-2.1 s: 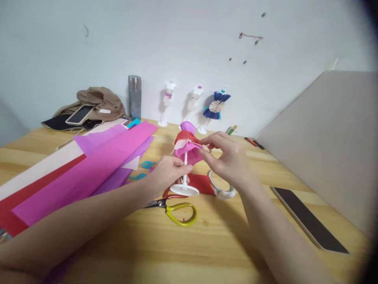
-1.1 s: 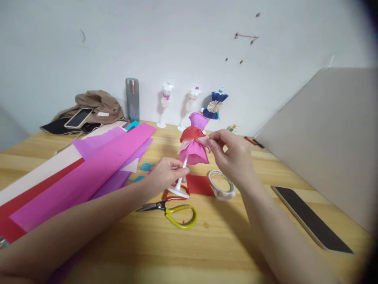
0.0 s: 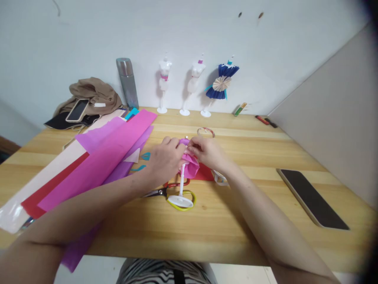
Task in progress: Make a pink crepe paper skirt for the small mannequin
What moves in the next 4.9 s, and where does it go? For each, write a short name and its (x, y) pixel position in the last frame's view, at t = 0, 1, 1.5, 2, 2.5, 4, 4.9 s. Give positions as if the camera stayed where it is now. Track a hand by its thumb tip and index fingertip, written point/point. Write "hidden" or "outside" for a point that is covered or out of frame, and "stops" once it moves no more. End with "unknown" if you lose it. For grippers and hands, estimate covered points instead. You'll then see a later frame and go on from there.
left hand: (183, 157)/(178, 154) (184, 158)/(180, 161) (184, 158)/(181, 161) (185, 158)/(181, 161) (186, 155)/(181, 159) (179, 152)/(182, 152) (184, 154)/(184, 154)
right hand: (189, 148)/(190, 151) (193, 153)/(192, 156) (192, 150)/(197, 154) (191, 150)/(194, 153) (190, 153)/(190, 155) (193, 159)/(193, 165) (201, 151)/(198, 157)

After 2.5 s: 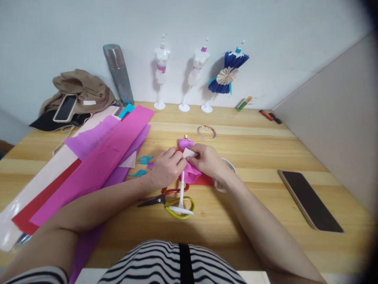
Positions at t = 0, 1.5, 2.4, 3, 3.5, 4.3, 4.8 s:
left hand: (185, 162)/(180, 165) (178, 157)/(181, 157) (184, 160)/(184, 159) (189, 160)/(186, 161) (186, 157)/(188, 156) (181, 161)/(178, 167) (181, 162)/(178, 169)
right hand: (189, 158)/(189, 160) (193, 165)/(192, 172) (202, 157)/(199, 163) (199, 160)/(196, 163) (197, 160)/(197, 164) (194, 155)/(195, 160) (191, 158)/(192, 160)

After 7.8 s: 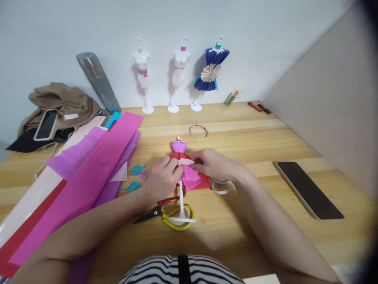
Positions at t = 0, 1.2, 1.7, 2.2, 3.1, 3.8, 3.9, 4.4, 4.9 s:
left hand: (181, 170)/(178, 172) (182, 172)/(179, 174) (181, 172)/(179, 173) (183, 174)/(185, 163) (181, 157)/(179, 165) (180, 157)/(180, 165) stops
right hand: (193, 164)/(192, 167) (190, 159)/(191, 163) (188, 175)/(186, 171) (190, 170)/(187, 172) (192, 167)/(189, 170) (193, 168)/(189, 168) (194, 167)/(190, 167) (187, 168)/(187, 170) (195, 167)/(189, 167)

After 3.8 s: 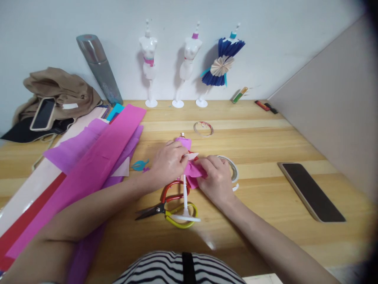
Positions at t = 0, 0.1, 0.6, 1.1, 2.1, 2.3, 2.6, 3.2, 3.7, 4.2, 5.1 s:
left hand: (185, 154)/(184, 162) (186, 154)/(185, 162) (187, 154)/(186, 160) (185, 155)/(187, 162) (187, 167)/(191, 159) (187, 164)/(191, 160) (188, 164)/(190, 164) (194, 163)/(194, 164) (194, 164)/(196, 164) (192, 162)/(193, 163) (188, 161)/(195, 160)
right hand: (198, 165)/(194, 166) (199, 165)/(194, 164) (192, 166)/(192, 168) (199, 165)/(193, 164) (206, 169)/(201, 162) (202, 167)/(198, 164) (209, 154)/(208, 167) (202, 162)/(205, 169) (204, 160)/(205, 167) (203, 161)/(204, 168) (200, 170)/(198, 175)

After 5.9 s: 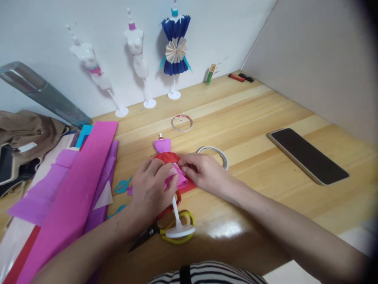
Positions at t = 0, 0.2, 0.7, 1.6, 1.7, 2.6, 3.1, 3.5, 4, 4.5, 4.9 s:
small mannequin in pink and red crepe paper dress: (172, 177) (172, 176) (171, 177) (165, 182) (165, 183) stops
left hand: (173, 172)/(174, 173) (170, 169)/(172, 176) (169, 168)/(171, 175) (153, 185)/(152, 184) (158, 188)/(154, 187) (157, 188)/(156, 194) (158, 181)/(157, 188) (154, 182)/(156, 191) (152, 179)/(151, 189) (148, 177)/(149, 186) (147, 175)/(149, 183)
right hand: (184, 168)/(178, 170) (184, 168)/(177, 171) (191, 175)/(176, 173) (170, 190)/(164, 177) (164, 189)/(161, 178) (170, 172)/(168, 176) (171, 172)/(169, 176) (168, 187)/(158, 184) (168, 182)/(158, 181) stops

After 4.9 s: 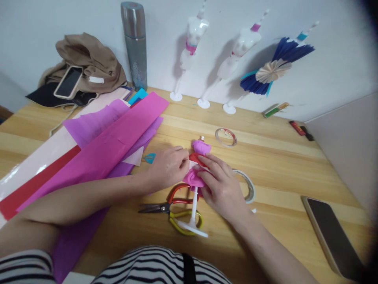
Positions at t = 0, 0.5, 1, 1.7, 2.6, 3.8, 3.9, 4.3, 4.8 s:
left hand: (185, 159)/(183, 167) (194, 170)/(184, 173) (186, 167)/(183, 175) (184, 165)/(181, 173) (192, 170)/(189, 173) (187, 172)/(188, 174) (188, 173)/(188, 173) (193, 175)/(186, 174) (185, 169)/(184, 173)

